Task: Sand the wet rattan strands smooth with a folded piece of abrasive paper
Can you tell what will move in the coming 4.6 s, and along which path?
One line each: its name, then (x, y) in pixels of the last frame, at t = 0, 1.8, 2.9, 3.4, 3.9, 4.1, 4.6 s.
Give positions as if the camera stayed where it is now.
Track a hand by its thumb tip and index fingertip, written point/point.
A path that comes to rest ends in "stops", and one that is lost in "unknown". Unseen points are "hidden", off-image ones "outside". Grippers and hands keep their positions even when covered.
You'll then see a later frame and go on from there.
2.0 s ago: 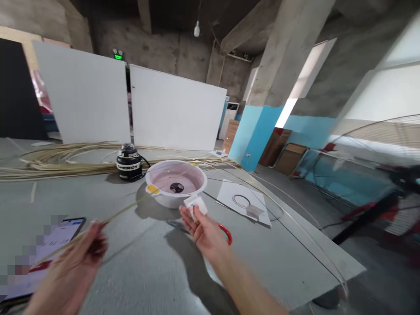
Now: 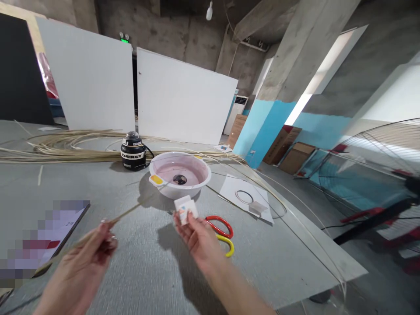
thin rattan strand: (109, 225) (103, 210) (149, 227) (132, 250) (13, 128) (84, 166) (139, 208)
folded white abrasive paper: (186, 209) (180, 198) (155, 205) (211, 179) (234, 176) (229, 192) (165, 199)
left hand: (108, 225)/(110, 225) (106, 218)/(97, 231) (154, 227)/(151, 242) (110, 277)/(99, 301) (34, 138)/(47, 135) (82, 165)/(86, 163) (137, 210)/(136, 210)
right hand: (188, 210)/(183, 208) (184, 199)/(178, 197) (157, 207)/(157, 208) (212, 181)/(216, 180) (234, 178)/(235, 179) (227, 195)/(226, 194) (165, 201)/(165, 198)

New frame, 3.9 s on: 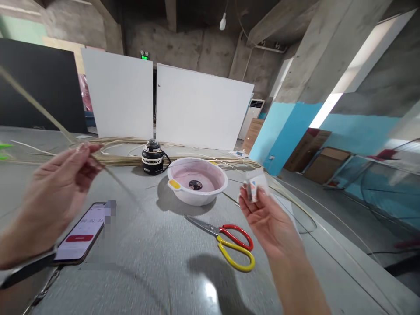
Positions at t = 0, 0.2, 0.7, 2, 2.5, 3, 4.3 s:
thin rattan strand: (73, 140) (119, 171) (161, 212) (128, 240) (167, 235) (170, 239) hidden
folded white abrasive paper: (256, 185) (252, 201) (185, 204) (227, 199) (178, 200) (168, 205) (245, 186)
left hand: (86, 148)/(94, 145) (117, 170)/(121, 168) (159, 213)/(158, 213) (134, 226)/(130, 232) (170, 223)/(170, 236) (178, 230)/(173, 249) unknown
right hand: (256, 187)/(257, 188) (250, 204)/(249, 203) (186, 207)/(184, 204) (226, 199)/(227, 197) (182, 201)/(177, 199) (173, 203)/(172, 202) (245, 190)/(245, 189)

